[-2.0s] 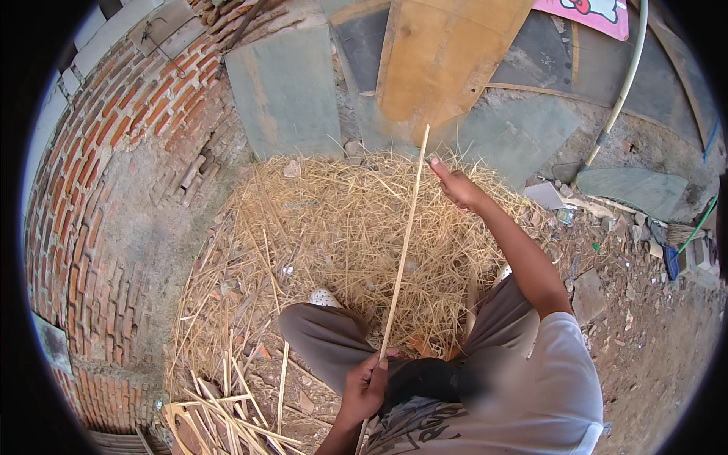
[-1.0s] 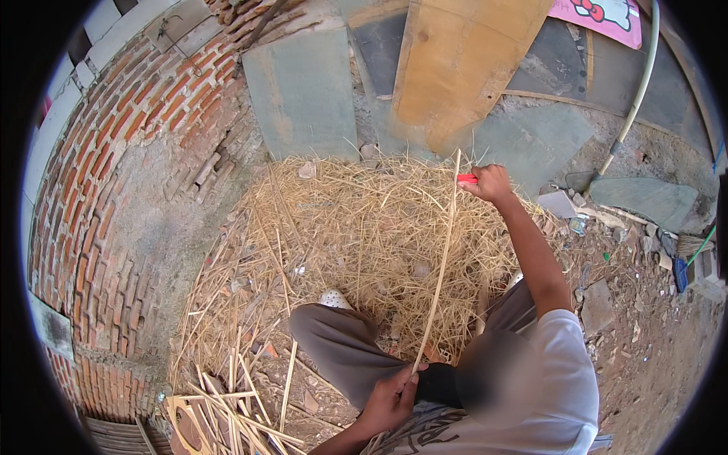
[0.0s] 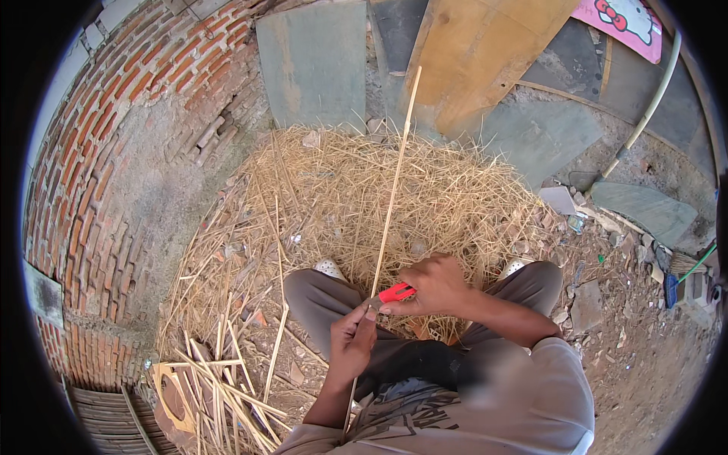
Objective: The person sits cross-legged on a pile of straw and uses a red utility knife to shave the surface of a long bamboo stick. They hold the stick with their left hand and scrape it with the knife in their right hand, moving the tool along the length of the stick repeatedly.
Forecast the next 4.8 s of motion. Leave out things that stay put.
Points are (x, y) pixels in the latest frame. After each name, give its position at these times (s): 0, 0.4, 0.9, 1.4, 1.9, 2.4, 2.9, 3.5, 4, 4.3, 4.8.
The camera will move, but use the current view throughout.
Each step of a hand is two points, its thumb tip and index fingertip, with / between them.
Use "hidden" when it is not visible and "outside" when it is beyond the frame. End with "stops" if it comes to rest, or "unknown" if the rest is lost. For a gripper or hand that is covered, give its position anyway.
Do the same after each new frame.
long bamboo stick: (380, 257) (383, 263) (384, 264) (433, 272) (389, 249) (396, 255) (397, 262) (416, 267) (412, 258) (449, 294) (377, 250)
red utility knife: (396, 293) (407, 253) (404, 249) (501, 144) (402, 275) (419, 218) (422, 211) (451, 175) (443, 186) (531, 148) (410, 260)
left hand: (373, 312)/(382, 297) (377, 320)/(384, 302) (377, 332)/(386, 317) (392, 360)/(402, 348) (378, 308)/(391, 295) (386, 319)/(395, 307) (387, 324)/(394, 311) (396, 342)/(400, 327) (392, 341)/(397, 325) (397, 370)/(405, 358) (367, 298)/(384, 302)
right hand: (387, 309)/(418, 287) (392, 273)/(428, 258) (395, 252)/(429, 239) (482, 141)/(500, 164) (395, 284)/(426, 264) (404, 238)/(436, 231) (406, 226)/(437, 222) (435, 188)/(460, 186) (432, 196)/(457, 195) (511, 137)/(518, 163) (397, 277)/(426, 257)

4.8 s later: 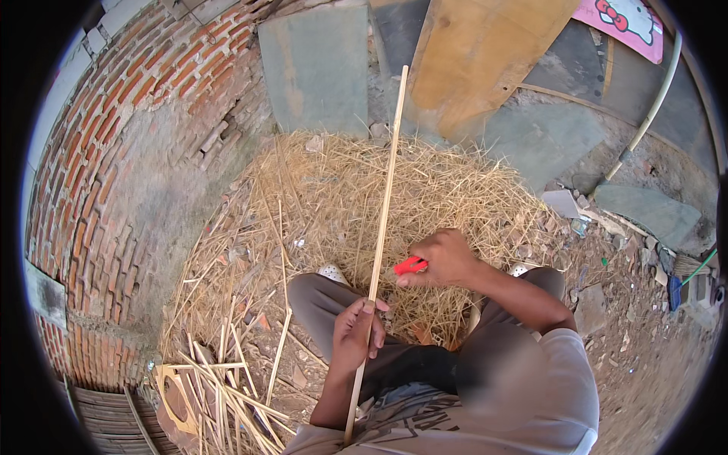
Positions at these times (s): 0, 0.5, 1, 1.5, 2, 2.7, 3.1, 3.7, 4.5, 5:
long bamboo stick: (378, 256) (390, 255) (394, 256) (434, 268) (394, 254) (393, 253) (401, 256) (420, 268) (375, 255) (388, 251)
red utility knife: (411, 266) (403, 279) (412, 251) (481, 159) (440, 214) (412, 253) (423, 238) (456, 181) (405, 269) (400, 281)
left hand: (368, 304)/(385, 308) (374, 298)/(389, 308) (381, 305)/(395, 317) (406, 329)/(419, 342) (383, 311)/(397, 318) (386, 305)/(398, 311) (389, 314)/(401, 319) (405, 329)/(417, 334) (371, 305)/(384, 309) (386, 301)/(394, 300)
right hand: (398, 283)/(427, 262) (394, 294)/(424, 269) (401, 261)/(433, 246) (471, 154)/(489, 165) (429, 220)/(452, 221) (399, 272)/(432, 251) (407, 250)/(439, 240) (442, 188)/(467, 188) (393, 283)/(423, 263) (390, 295)/(423, 268)

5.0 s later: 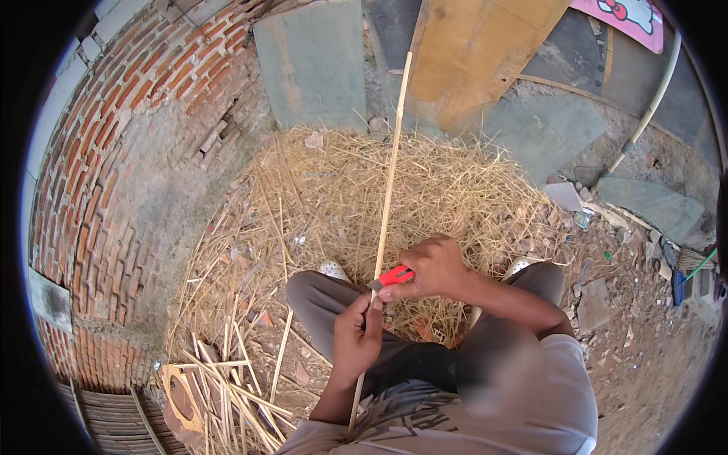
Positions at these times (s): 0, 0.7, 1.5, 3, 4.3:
long bamboo stick: (381, 247) (416, 265) (366, 247) (387, 255) (402, 265)
red utility knife: (395, 276) (448, 179) (416, 233) (400, 270) (435, 211)
left hand: (379, 298)/(388, 297) (405, 326)/(412, 324) (358, 319)/(373, 320) (379, 321)/(391, 320) (385, 342)/(397, 332)
right hand: (385, 291)/(418, 264) (432, 187)/(458, 186) (402, 245)/(429, 234) (388, 285)/(421, 262) (408, 216)/(422, 232)

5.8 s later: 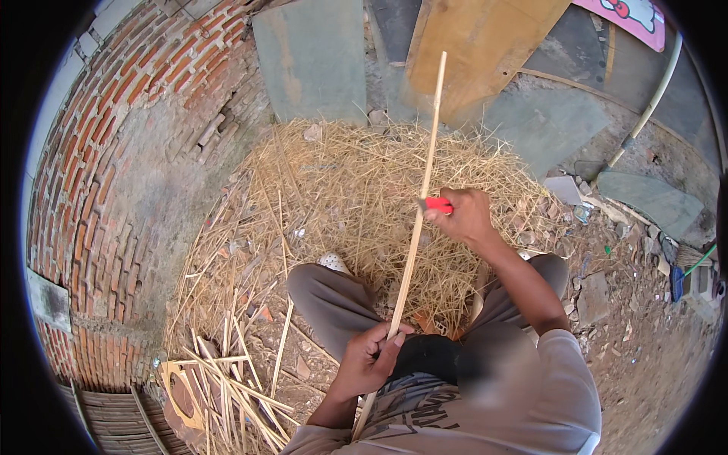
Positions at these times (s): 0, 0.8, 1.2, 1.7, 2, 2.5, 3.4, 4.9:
long bamboo stick: (413, 249) (427, 249) (416, 241) (413, 246) (405, 239) (431, 257) (404, 235) (417, 244)
red utility knife: (437, 205) (459, 181) (439, 212) (442, 195) (422, 240) (471, 160) (426, 222) (450, 183)
left hand: (399, 336)/(408, 332) (405, 347)/(415, 345) (399, 343)/(409, 336) (394, 336)/(409, 331) (388, 336)/(403, 329) (406, 354)/(420, 345) (395, 336)/(395, 304) (399, 345)/(408, 320)
right hand: (416, 220)/(446, 215) (442, 182)/(455, 191) (423, 220)/(448, 214) (420, 212)/(454, 211) (404, 257)/(436, 237) (457, 157)/(475, 171) (413, 234)/(446, 219) (434, 188)/(460, 187)

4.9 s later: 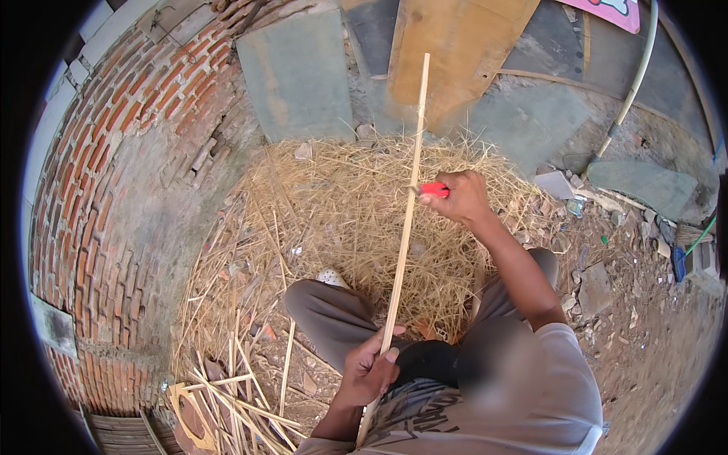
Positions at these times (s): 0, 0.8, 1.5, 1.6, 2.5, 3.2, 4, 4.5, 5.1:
long bamboo stick: (404, 251) (401, 280) (397, 254) (393, 256) (394, 270) (392, 280) (379, 282) (404, 290) (365, 269)
red utility knife: (433, 190) (500, 137) (439, 189) (428, 207) (421, 217) (424, 225) (480, 156) (448, 175) (384, 284)
left hand: (394, 351)/(401, 326) (390, 361)/(397, 339) (392, 289)/(397, 272) (393, 271)/(401, 259) (387, 305)/(401, 294) (389, 318)/(397, 302) (379, 311)/(384, 294) (397, 337)/(405, 322) (366, 315)/(366, 296)
right hand: (417, 196)/(445, 193) (507, 119)/(485, 145) (410, 197)/(417, 209) (400, 214)/(406, 223) (404, 236)/(436, 218) (409, 231)/(419, 235) (456, 160)/(470, 181) (425, 179)/(435, 191) (375, 301)/(405, 276)

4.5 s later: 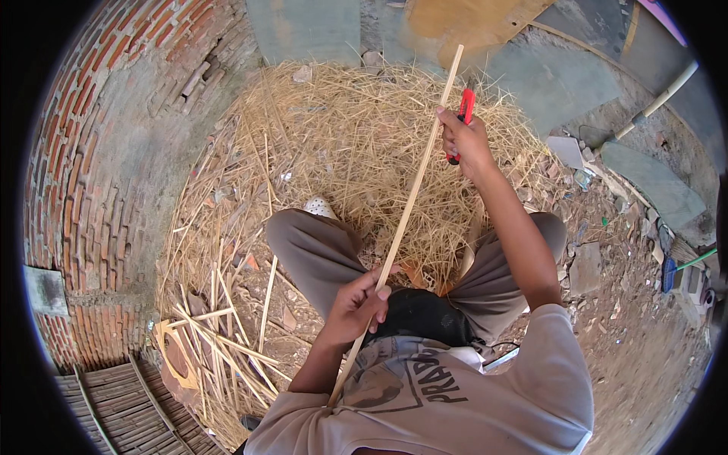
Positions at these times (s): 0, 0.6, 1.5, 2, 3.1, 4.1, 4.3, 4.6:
long bamboo stick: (399, 232) (357, 203) (371, 200) (374, 200) (376, 236) (380, 224) (403, 209) (413, 212)
red utility knife: (465, 110) (377, 222) (391, 205) (402, 181) hidden (526, 90) (481, 87) (488, 93)
left hand: (386, 286)/(396, 268) (354, 257)/(355, 234) (364, 278)/(366, 258) (368, 279)/(371, 256) (352, 343)/(357, 323) (352, 349)/(359, 343) (354, 339)/(361, 320) (360, 328)/(369, 311)
right hand: (439, 110)/(447, 125) (366, 241)/(402, 216) (375, 224)/(414, 204) (385, 197)/(425, 177) (504, 76)/(510, 100) (519, 72)/(519, 107) (475, 82)/(465, 109) (458, 92)/(467, 106)

